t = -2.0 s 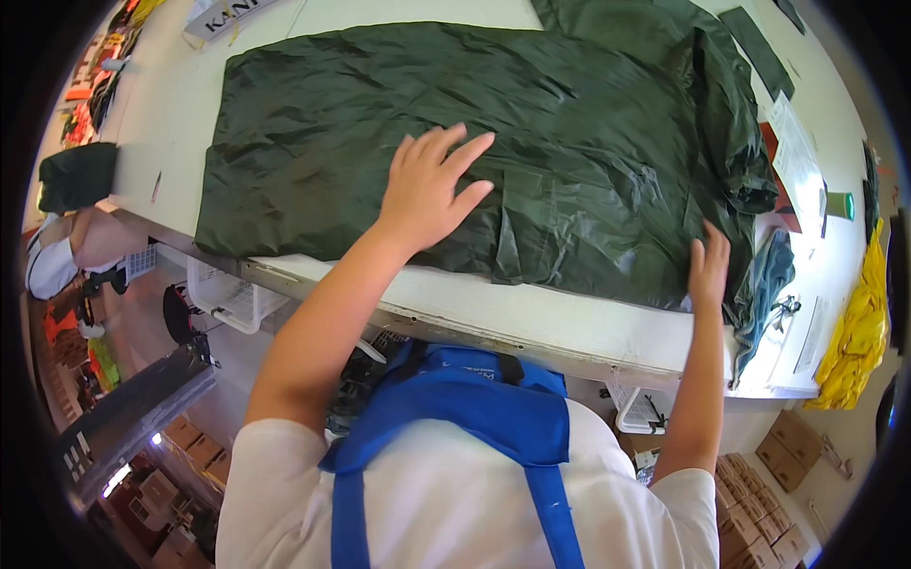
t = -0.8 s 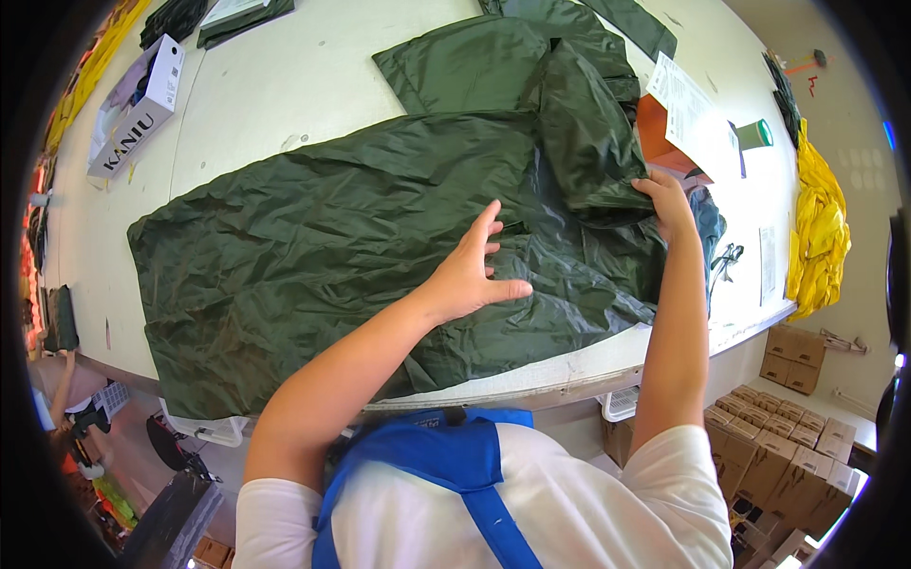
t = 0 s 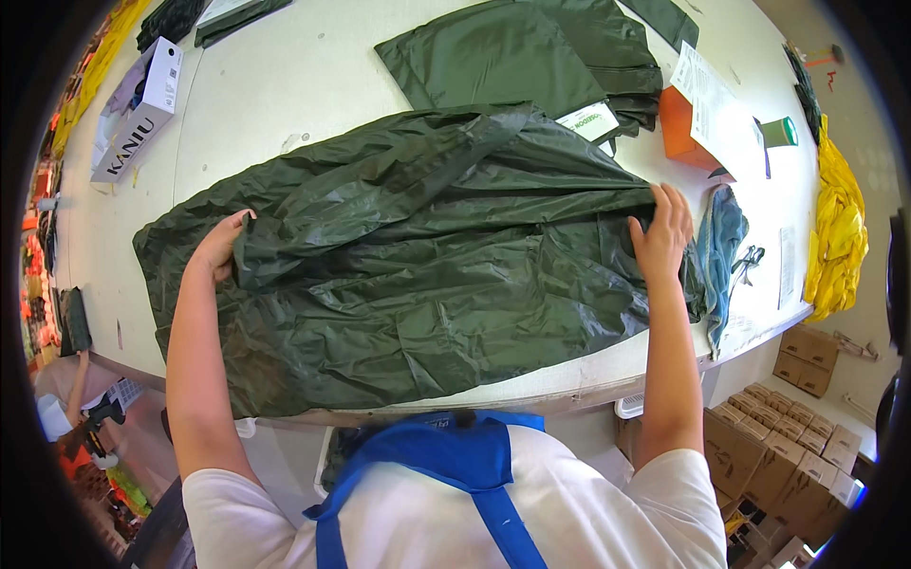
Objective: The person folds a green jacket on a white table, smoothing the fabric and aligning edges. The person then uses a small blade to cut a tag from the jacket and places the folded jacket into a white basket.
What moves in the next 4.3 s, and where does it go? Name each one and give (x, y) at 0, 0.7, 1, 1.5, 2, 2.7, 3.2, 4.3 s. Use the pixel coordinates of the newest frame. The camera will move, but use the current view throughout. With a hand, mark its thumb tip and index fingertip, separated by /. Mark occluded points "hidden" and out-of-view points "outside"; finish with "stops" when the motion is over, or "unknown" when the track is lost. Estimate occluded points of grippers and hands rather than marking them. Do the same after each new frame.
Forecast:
green jacket: (420, 263) (374, 265) (347, 270) (338, 273) (282, 297) (294, 296) (316, 282) (356, 272)
left hand: (259, 223)/(256, 221) (218, 235)/(234, 227) (234, 216)/(238, 189) (204, 213)/(199, 216) (238, 216)/(274, 188) (257, 231)/(265, 197) (215, 222)/(215, 206) (254, 191)/(257, 162)
right hand: (643, 216)/(651, 203) (516, 98)/(524, 99) (506, 102)/(520, 99) (506, 98)/(521, 99) (299, 276)/(311, 167) (337, 167)/(324, 169) (367, 172)/(353, 134) (515, 133)/(521, 109)

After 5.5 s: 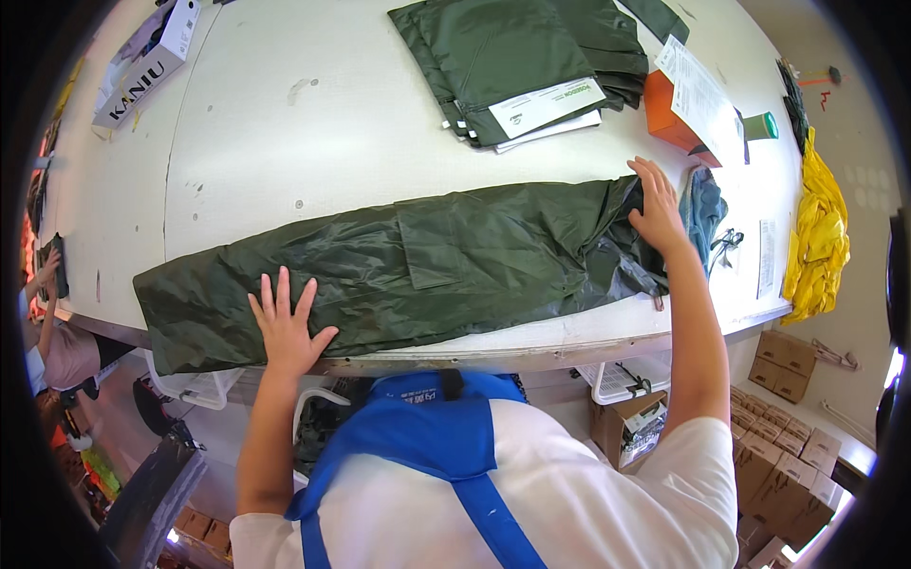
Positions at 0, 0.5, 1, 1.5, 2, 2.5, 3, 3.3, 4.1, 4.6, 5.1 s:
green jacket: (420, 270) (416, 273) (435, 279) (436, 278) (430, 280) (432, 284) (344, 270) (296, 268) (278, 301) (586, 236) (573, 262)
left hand: (337, 326)/(314, 281) (335, 321)/(319, 279) (300, 310)/(288, 270) (303, 309)/(291, 269) (308, 310)/(294, 268) (303, 309)/(295, 269) (314, 310)/(305, 268) (238, 298)/(218, 267) (80, 328)/(80, 274) (635, 314)/(676, 294) (464, 336)/(476, 292)
right hand: (642, 206)/(634, 167) (660, 214)/(668, 202) (657, 277)/(657, 249) (665, 258)/(660, 239) (665, 250)/(662, 229) (657, 333)/(654, 323) (403, 337)/(384, 275) (378, 332)/(357, 297) (368, 356)/(385, 294) (349, 333)/(346, 302) (445, 384)/(434, 375)

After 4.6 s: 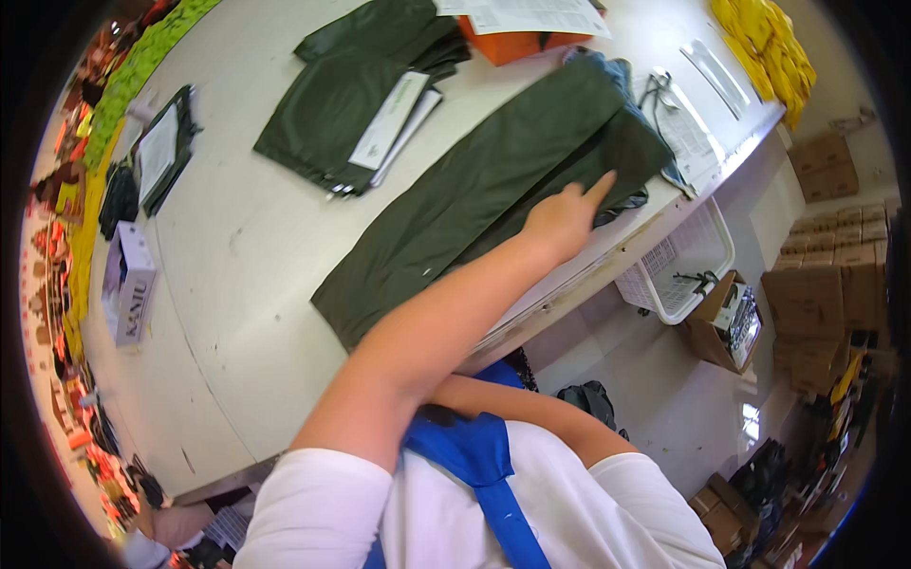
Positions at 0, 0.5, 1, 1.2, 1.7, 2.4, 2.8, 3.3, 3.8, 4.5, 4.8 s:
green jacket: (484, 192) (494, 220) (481, 243) (488, 250) (476, 257) (549, 179) (563, 191) (572, 203) (578, 216) (477, 234) (451, 234)
left hand: (579, 222)/(606, 174) (419, 338)/(403, 298) (438, 368)/(425, 331) (407, 352)/(389, 317) (394, 305)/(371, 271) (534, 255)/(495, 169) (519, 237)/(467, 198) (536, 155)/(537, 162) (544, 171)/(534, 172) (363, 292)/(430, 265) (422, 285)/(450, 260)
right hand: (368, 388)/(356, 366) (440, 388)/(435, 386) (619, 151)/(629, 161) (626, 156)/(641, 148) (579, 179)/(576, 148) (507, 228)/(495, 211) (512, 227)/(517, 200) (515, 230)/(520, 204) (586, 306)/(573, 298) (547, 210)/(542, 216) (513, 221)/(518, 218)

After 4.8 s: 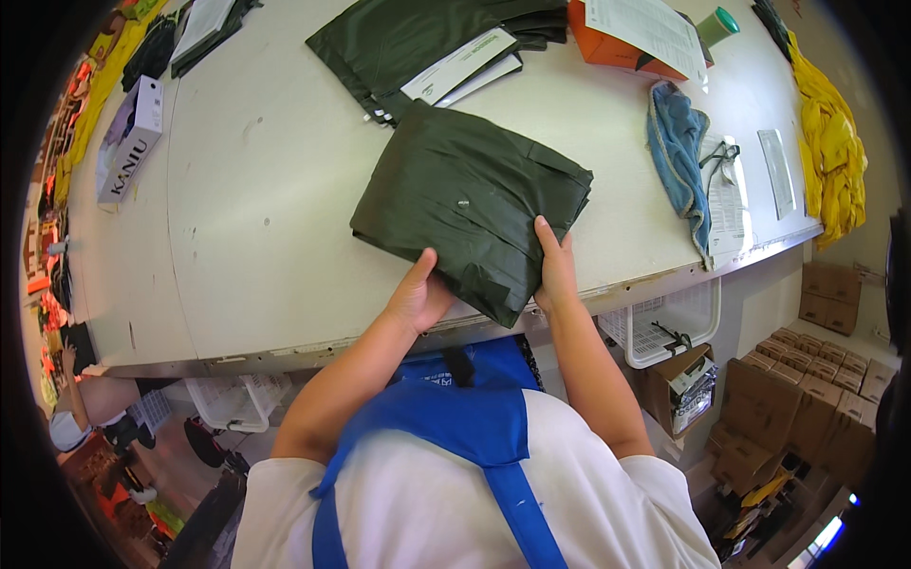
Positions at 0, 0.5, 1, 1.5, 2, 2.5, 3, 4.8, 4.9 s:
green jacket: (473, 206) (474, 194) (428, 218) (379, 239) (382, 258) (391, 254) (386, 255) (471, 223) (460, 225)
green fabric pouch with label: (399, 46) (399, 46) (399, 46) (399, 46) (399, 46) (399, 46) (399, 46) (348, 157) (347, 174)
left hand: (427, 249)/(460, 230) (472, 300)/(482, 279) (395, 277)/(419, 262) (331, 285)/(355, 275) (338, 301)/(367, 296) (382, 303)/(387, 284) (418, 290)/(438, 289) (336, 235)/(317, 209) (342, 260)/(322, 233)
right hand: (539, 219)/(542, 216) (549, 199)/(534, 197) (461, 280)/(473, 254) (512, 273)/(504, 262) (454, 220)/(441, 240) (447, 250)/(434, 210) (428, 331)/(439, 243) (520, 290)/(528, 228) (514, 289)/(520, 229)

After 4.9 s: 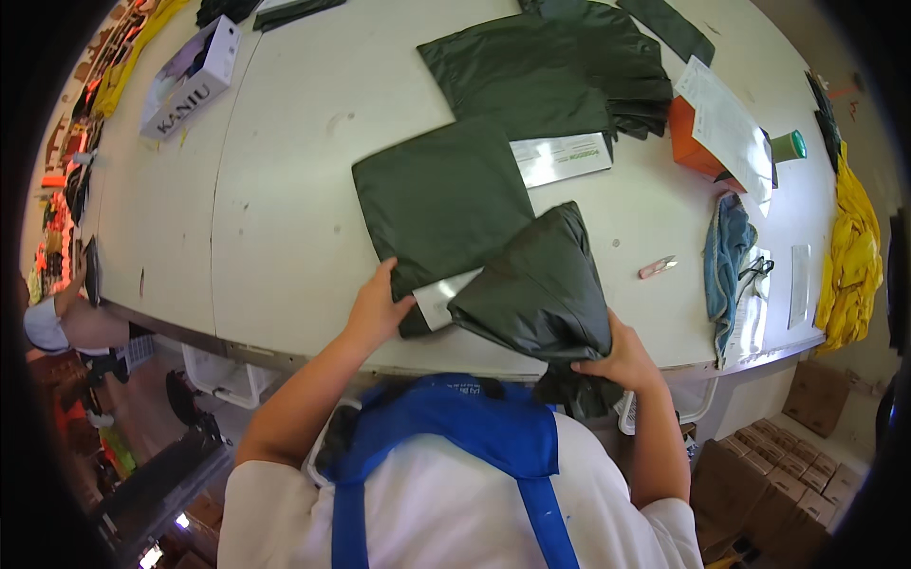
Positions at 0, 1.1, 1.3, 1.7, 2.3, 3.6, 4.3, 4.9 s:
green jacket: (541, 294) (535, 330) (513, 393) (510, 387) (520, 338) (478, 352) (528, 335) (420, 344)
green fabric pouch with label: (441, 211) (456, 239) (426, 268) (467, 257) (524, 202) (464, 247) (468, 251) (491, 279)
left hand: (411, 291)/(394, 257) (454, 344)/(462, 331) (485, 356)/(487, 338) (519, 365)/(531, 361) (481, 313)/(467, 258) (471, 333)/(476, 291) (469, 347)/(467, 301) (435, 255)/(438, 244)
right hand: (577, 367)/(591, 311) (543, 368)/(572, 315) (514, 371)/(544, 311) (511, 345)/(525, 304) (529, 311)/(549, 266) (468, 289)/(470, 252) (453, 292)/(461, 246) (438, 354)/(424, 339)

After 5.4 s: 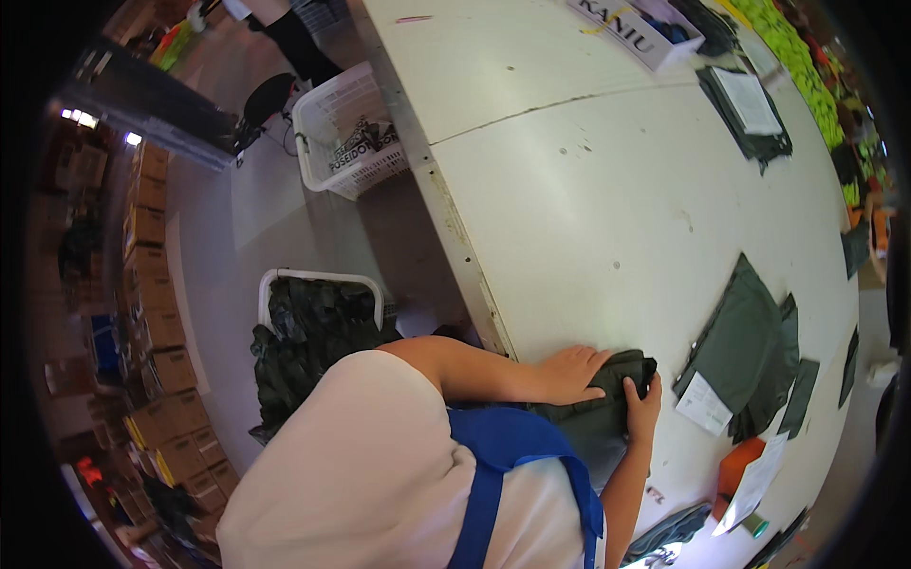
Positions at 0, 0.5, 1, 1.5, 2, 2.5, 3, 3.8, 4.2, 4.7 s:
green fabric pouch with label: (605, 398) (612, 410) (604, 432) (599, 433) (601, 438) (591, 433) (591, 439) (618, 435) stops
left hand: (597, 398)/(603, 362) (609, 394)/(601, 385) (600, 402)/(602, 400) (607, 407)/(606, 414) (586, 413)/(585, 406) (621, 395)/(623, 385) (622, 415)/(623, 409) (589, 397)/(590, 399) (581, 400)/(579, 393) (584, 397)/(592, 388)
right hand: (628, 381)/(651, 366) (633, 407)/(652, 381) (633, 423)/(641, 399) (646, 424)/(641, 405) (647, 436)/(645, 415) (629, 427)/(642, 415) (635, 414)/(646, 414) (590, 430)/(616, 413) (573, 425)/(585, 401) (561, 419)/(621, 396)

